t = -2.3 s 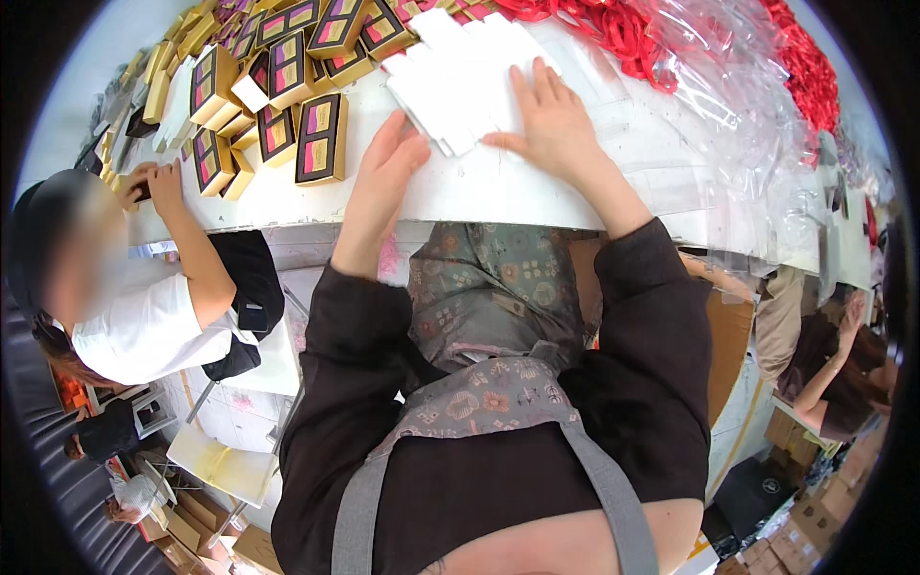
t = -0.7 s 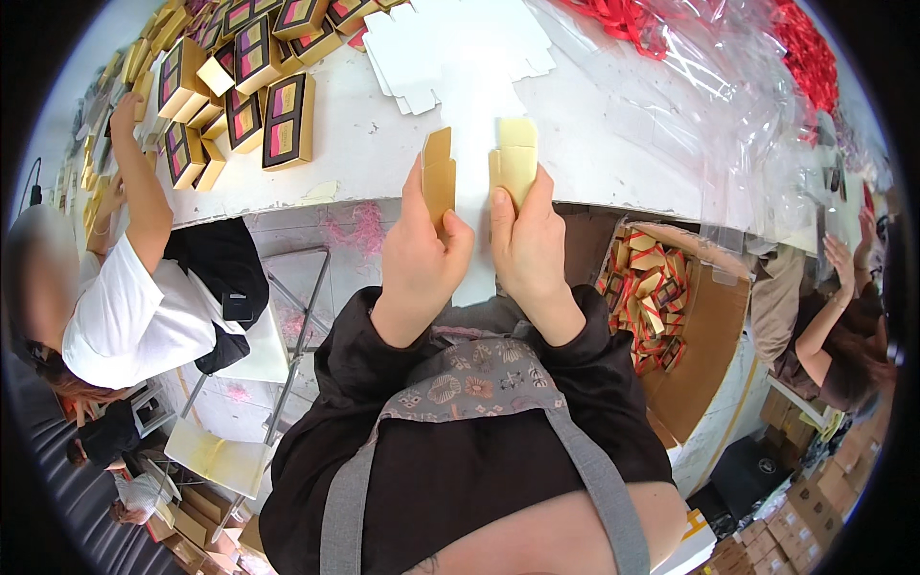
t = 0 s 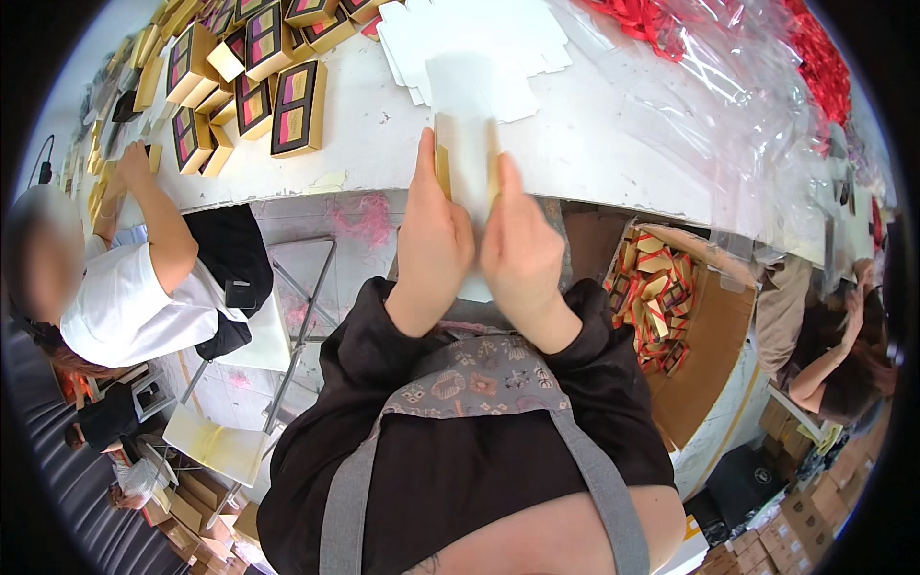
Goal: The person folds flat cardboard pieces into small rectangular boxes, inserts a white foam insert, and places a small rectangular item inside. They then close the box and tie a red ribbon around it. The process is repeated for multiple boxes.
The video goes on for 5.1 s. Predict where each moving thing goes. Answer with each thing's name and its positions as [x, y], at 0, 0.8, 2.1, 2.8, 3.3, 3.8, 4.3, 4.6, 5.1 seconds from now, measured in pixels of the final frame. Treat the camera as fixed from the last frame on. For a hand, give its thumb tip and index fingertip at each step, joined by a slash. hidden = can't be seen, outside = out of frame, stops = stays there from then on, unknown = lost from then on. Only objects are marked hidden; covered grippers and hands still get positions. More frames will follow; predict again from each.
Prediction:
gold and white cardboard box blank: [467, 172] [482, 260] [487, 263] [488, 265] [480, 272] [467, 284] [465, 285] [461, 294] [454, 293]
left hand: [448, 197]/[430, 133] [464, 234]/[475, 184] [468, 245]/[477, 208] [472, 246]/[467, 211] [461, 253]/[468, 215] [462, 248]/[475, 216] [456, 247]/[480, 225] [463, 263]/[478, 241] [451, 255]/[466, 220]
right hand: [499, 207]/[506, 153] [510, 203]/[516, 196] [502, 237]/[510, 181] [511, 232]/[517, 195] [510, 239]/[493, 208] [498, 254]/[494, 201] [496, 257]/[494, 207] [495, 243]/[478, 210] [484, 257]/[472, 221]

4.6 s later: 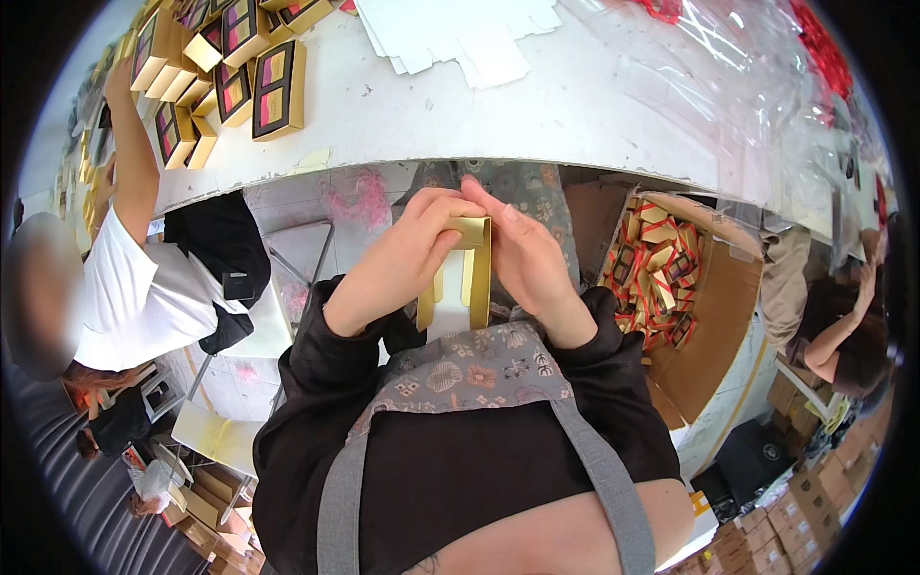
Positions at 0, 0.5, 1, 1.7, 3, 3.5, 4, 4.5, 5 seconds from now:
gold and white cardboard box blank: [457, 269] [450, 269] [447, 284] [386, 136] [479, 224] [470, 226] [466, 232] [405, 227] hidden
gold and white cardboard box blank: [459, 30] [459, 30] [459, 30] [459, 30] [459, 30] [459, 30] [459, 30] [459, 30] outside
left hand: [457, 236]/[472, 213] [445, 229]/[458, 192] [433, 239]/[445, 210] [332, 180]/[315, 118] [454, 204]/[445, 148] [456, 198]/[470, 168] [449, 171]/[456, 155] [384, 168]/[409, 149] [359, 93]/[371, 68]
right hand: [491, 214]/[471, 181] [479, 229]/[465, 192] [459, 242]/[456, 202] [434, 221]/[566, 112] [496, 168]/[504, 157] [487, 190]/[491, 173] [487, 178]/[488, 163] [452, 205]/[443, 166] [529, 58]/[529, 58]

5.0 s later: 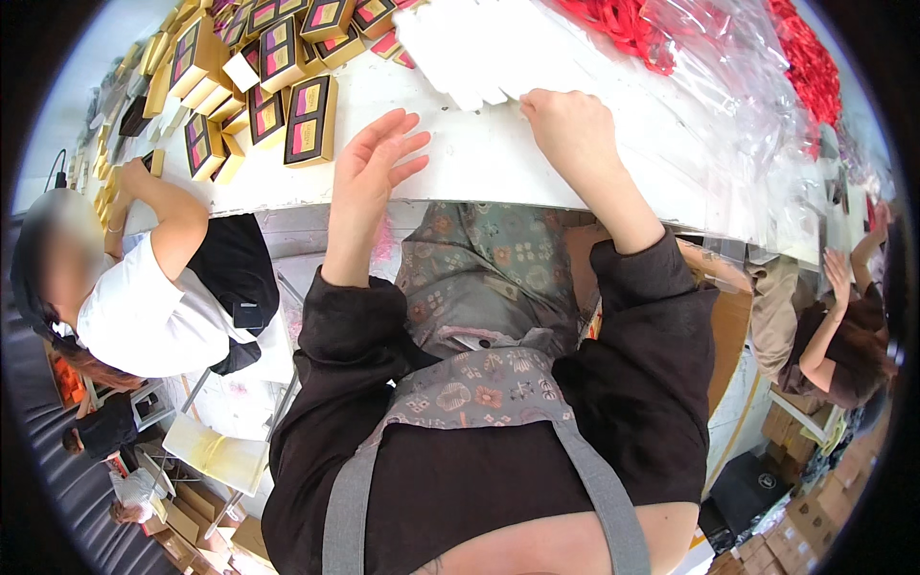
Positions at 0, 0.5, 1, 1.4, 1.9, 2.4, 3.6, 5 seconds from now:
gold and white cardboard box blank: [486, 52] [484, 77] [454, 169] [500, 209] [513, 212] [506, 213] [496, 293] [487, 303]
left hand: [389, 134]/[399, 112] [383, 122]/[378, 111] [393, 195]/[386, 157] [474, 219]/[459, 183] [496, 246]/[464, 186] [467, 234]/[453, 162] [476, 276]/[490, 227] [472, 244]/[487, 220]
right hand: [538, 112]/[538, 112] [539, 125]/[543, 118] [581, 186]/[575, 134] [532, 197]/[552, 173] [527, 203]/[533, 168] [526, 221]/[545, 164] [524, 258]/[529, 220] [503, 257]/[503, 236]

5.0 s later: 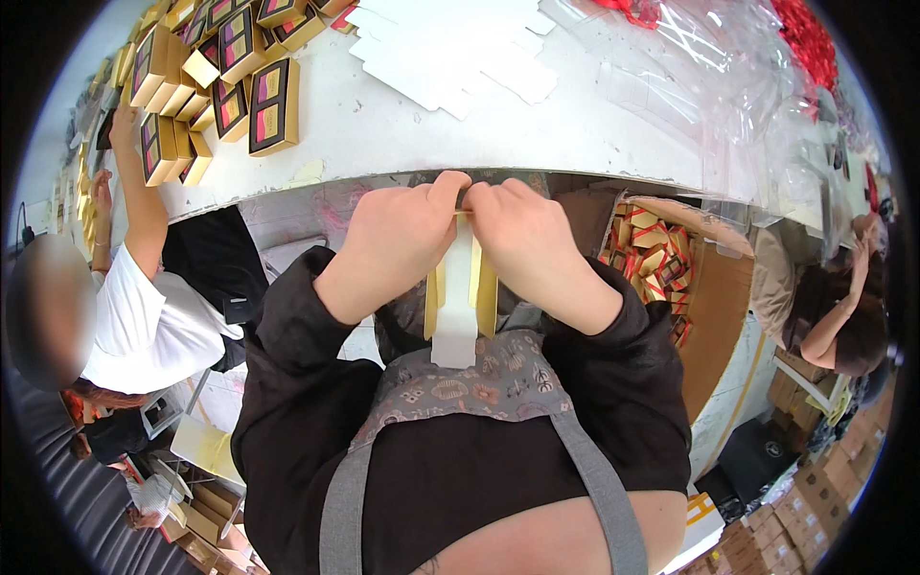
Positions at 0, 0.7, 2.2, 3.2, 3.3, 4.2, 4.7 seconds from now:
gold and white cardboard box blank: [460, 280] [505, 152] [471, 233] [478, 272] [462, 278] hidden hidden
gold and white cardboard box blank: [453, 46] [453, 46] [453, 46] [453, 46] [453, 46] [460, 32] [417, 90]
left hand: [449, 215]/[463, 188] [440, 192]/[432, 160] [461, 198]/[448, 177] [462, 203]/[481, 170] [455, 215]/[491, 188] [285, 128]/[286, 96] [381, 118]/[380, 86]
right hand: [484, 227]/[482, 205] [524, 150]/[606, 100] [474, 197]/[473, 186] [491, 210]/[485, 197] [483, 216]/[474, 204] [465, 111]/[471, 101] [453, 158]/[461, 101]

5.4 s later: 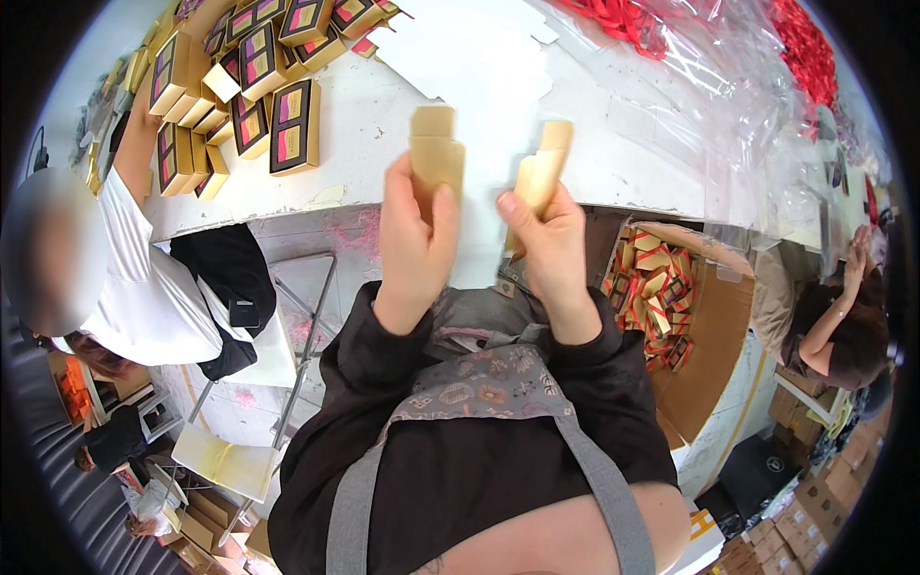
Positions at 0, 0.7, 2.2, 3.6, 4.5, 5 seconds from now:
gold and white cardboard box blank: [486, 187] [473, 191] [478, 296] [473, 300] [485, 200] [480, 262]
left hand: [441, 186]/[421, 150] [460, 211]/[434, 160] [483, 263]/[474, 227] [447, 228]/[464, 190] [458, 228]/[442, 141] [457, 261]/[465, 209]
right hand: [501, 196]/[508, 165] [510, 215]/[515, 176] [495, 266]/[496, 252] [485, 249]/[474, 223] [512, 195]/[526, 140] [498, 222]/[489, 208]

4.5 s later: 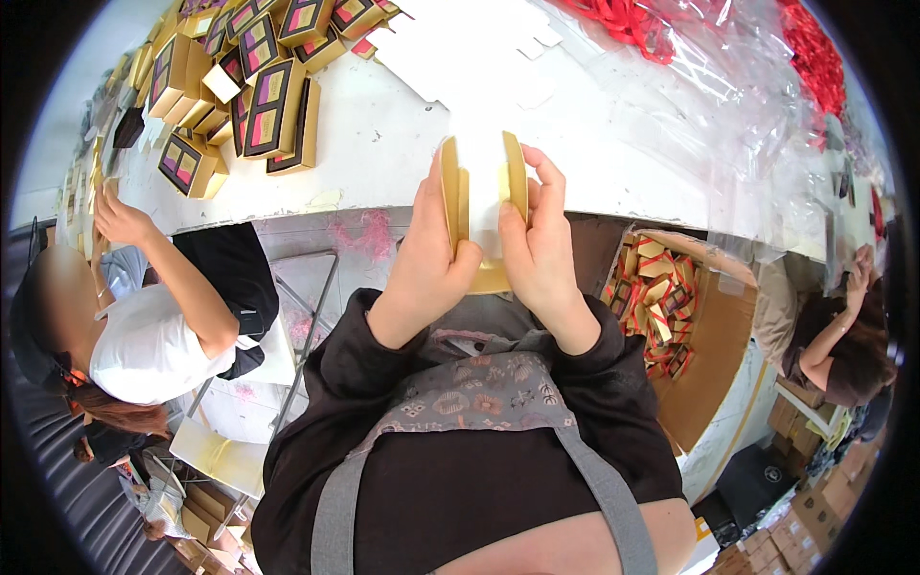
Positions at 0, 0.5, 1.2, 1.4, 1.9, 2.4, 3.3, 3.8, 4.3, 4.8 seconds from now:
gold and white cardboard box blank: [483, 208] [477, 270] [473, 317] [477, 321] [471, 322] [472, 317] hidden hidden hidden hidden
gold and white cardboard box blank: [466, 43] [466, 43] [466, 43] [466, 43] [466, 43] [466, 43] [522, 35] [459, 221] [468, 188] [488, 221]
left hand: [455, 236]/[439, 148] [454, 268]/[463, 217] [451, 301]/[467, 259] [455, 309]/[470, 268] [463, 281]/[467, 265] [464, 254]/[481, 230] [387, 134]/[384, 102] [411, 183]/[393, 151] [446, 174]/[415, 167] [474, 257]/[463, 205]
right hand: [510, 204]/[526, 148] [497, 231]/[488, 216] [490, 284]/[486, 275] [501, 286]/[495, 273] [491, 288]/[495, 272] [499, 273]/[493, 255] [482, 75]/[497, 65] [499, 240]/[481, 176] [487, 270]/[524, 185] [517, 220]/[526, 201]

